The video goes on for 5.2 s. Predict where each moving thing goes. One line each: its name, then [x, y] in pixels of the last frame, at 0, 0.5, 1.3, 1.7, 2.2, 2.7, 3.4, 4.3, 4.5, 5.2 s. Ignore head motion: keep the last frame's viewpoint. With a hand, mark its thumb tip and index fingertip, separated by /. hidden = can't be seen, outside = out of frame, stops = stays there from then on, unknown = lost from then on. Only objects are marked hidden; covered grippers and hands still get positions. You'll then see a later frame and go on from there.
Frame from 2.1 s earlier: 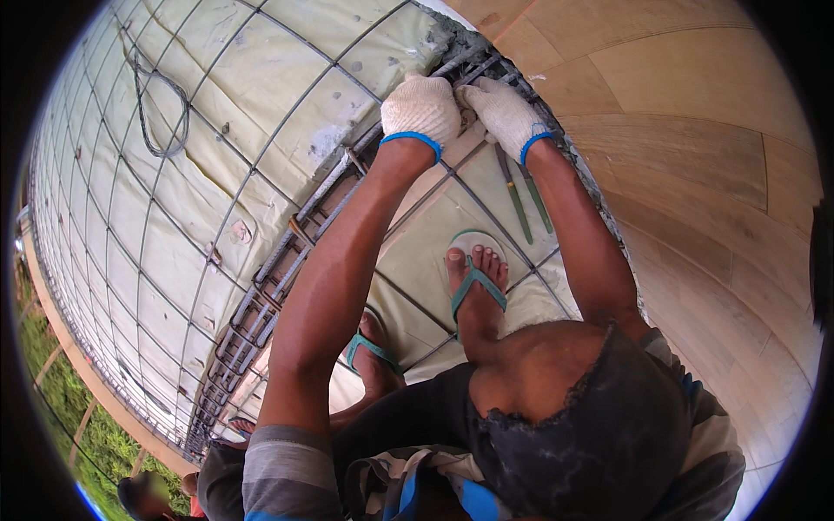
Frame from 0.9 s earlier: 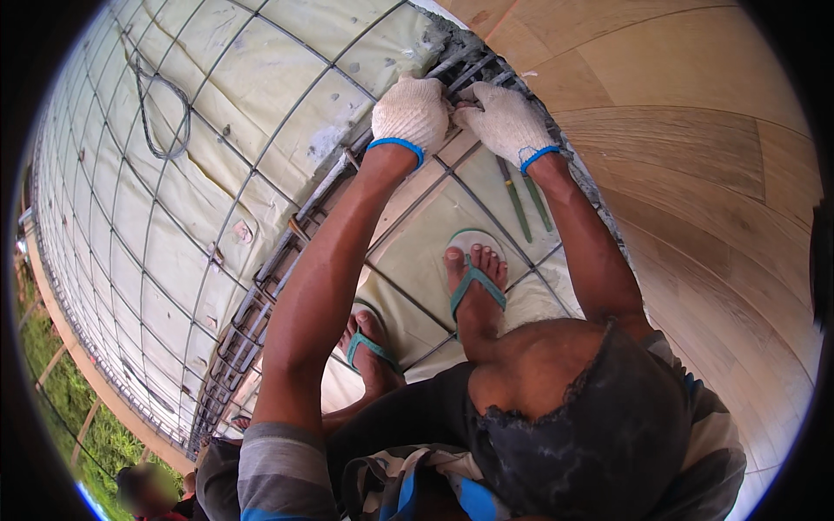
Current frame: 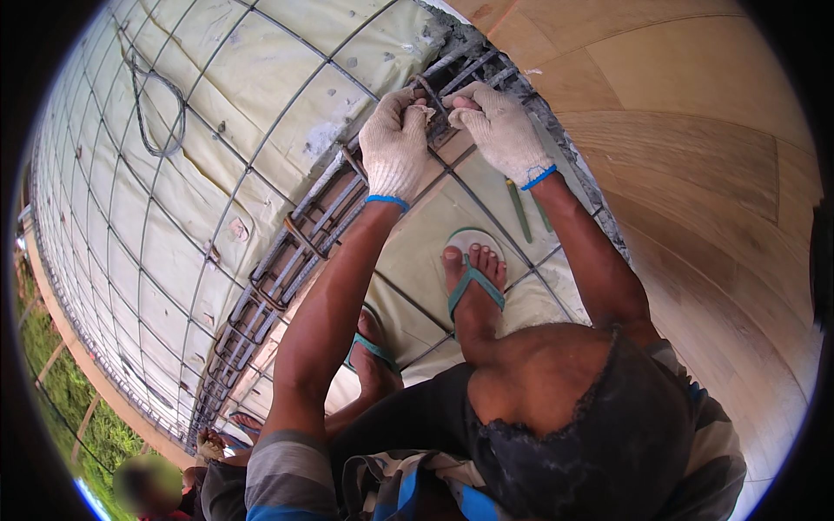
green-handled pincers: [519, 193] [519, 193] [519, 193] [519, 193] [519, 193] [519, 193] [494, 174] [481, 194] [482, 195] [437, 155]
left hand: [418, 104]/[416, 99] [423, 108]/[413, 95] [436, 112]/[433, 97] [432, 104]/[429, 93] [437, 96]/[432, 85] [437, 111]/[427, 105] [453, 110]/[424, 101] [427, 91]/[447, 83] [411, 104]/[408, 85] [434, 123]/[427, 97]
right hand: [458, 106]/[457, 101] [448, 102]/[448, 98] [449, 106]/[457, 96] [451, 114]/[463, 112] [451, 128]/[463, 123] [454, 86]/[463, 90] [496, 197]/[522, 150] [515, 189]/[514, 191] [523, 201]/[527, 192] [562, 125]/[474, 68]

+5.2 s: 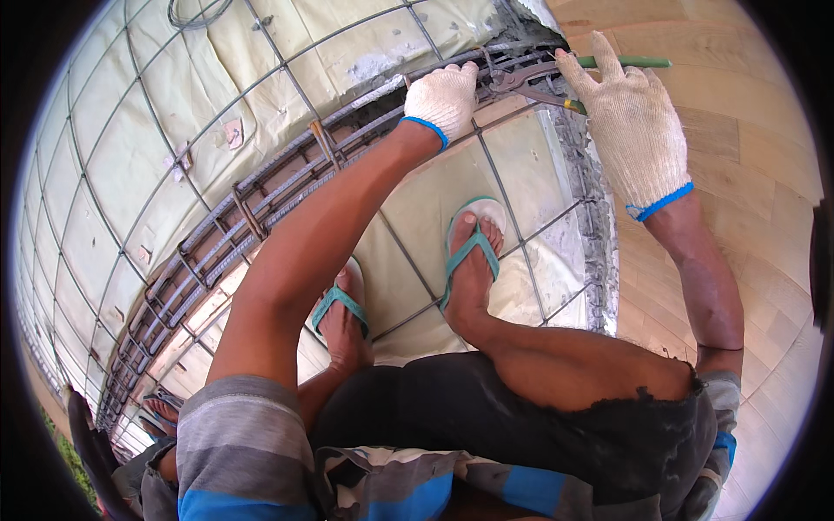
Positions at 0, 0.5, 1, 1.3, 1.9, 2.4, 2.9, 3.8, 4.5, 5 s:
green-handled pincers: [560, 82] [536, 48] [536, 48] [536, 49] [532, 65] [539, 72] [530, 104] [535, 122] [569, 119] [555, 105]
left hand: [470, 93]/[469, 71] [468, 86]/[480, 70] [465, 87]/[482, 65] [465, 88]/[480, 56] [467, 92]/[482, 50] [467, 92]/[485, 50] [470, 90]/[483, 69] [459, 95]/[471, 73] [463, 93]/[474, 70] [525, 88]/[557, 109]
right hand: [609, 105]/[568, 51] [566, 62]/[538, 25] [557, 59]/[546, 33] [564, 64]/[539, 29] [567, 82]/[563, 61] [573, 100]/[560, 56] [545, 147]/[563, 112] [518, 159]/[545, 126] [548, 112]/[541, 132] [539, 124]/[550, 139]

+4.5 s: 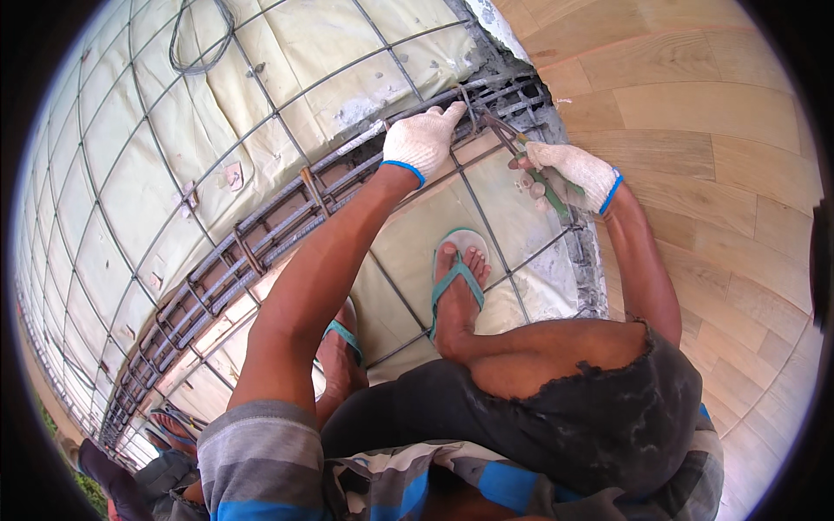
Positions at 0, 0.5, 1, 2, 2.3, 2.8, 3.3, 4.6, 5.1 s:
green-handled pincers: [529, 160] [525, 152] [538, 138] [535, 139] [536, 145] [535, 149] [529, 118] [536, 107] [535, 112]
left hand: [447, 131]/[457, 107] [504, 123]/[537, 141] [526, 110]/[540, 122] [528, 98]/[542, 127] [533, 115]/[537, 143] [534, 116]/[538, 146] [513, 87]/[544, 100] [514, 78]/[528, 98] [522, 80]/[528, 95]
right hand: [525, 146]/[521, 166] [515, 160]/[530, 172] [552, 177]/[551, 125] [561, 194]/[561, 121] [552, 203]/[564, 151] [554, 207]/[558, 136] [544, 149]/[553, 94] [562, 129]/[564, 51] [566, 159]/[560, 85]

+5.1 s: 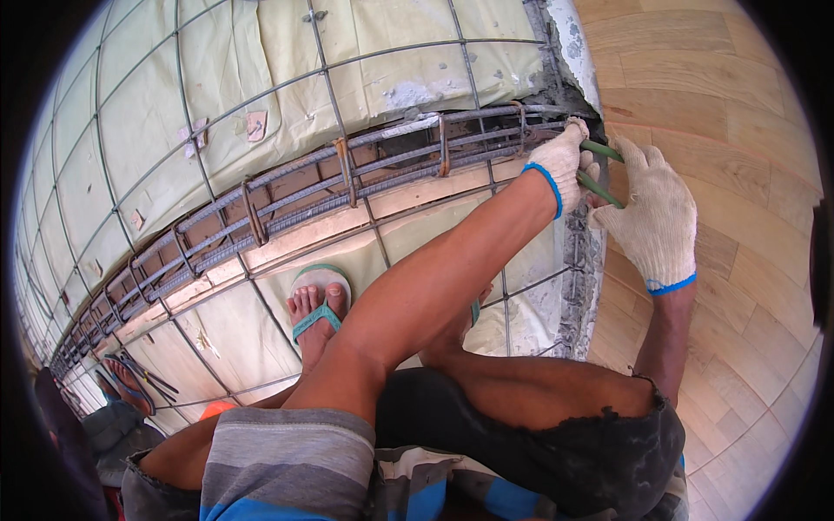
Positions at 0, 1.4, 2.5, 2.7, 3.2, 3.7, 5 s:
left hand: [580, 120]/[580, 136] [562, 109]/[589, 143] [557, 120]/[579, 132] [559, 119]/[583, 136] [565, 113]/[601, 135] [557, 111]/[579, 132] [564, 129]/[577, 139]
right hand: [604, 213]/[622, 144] [592, 157]/[610, 147] [557, 169]/[586, 140] [595, 140]/[603, 150] [609, 133]/[608, 139] [666, 187]/[651, 125] [572, 169]/[594, 153]

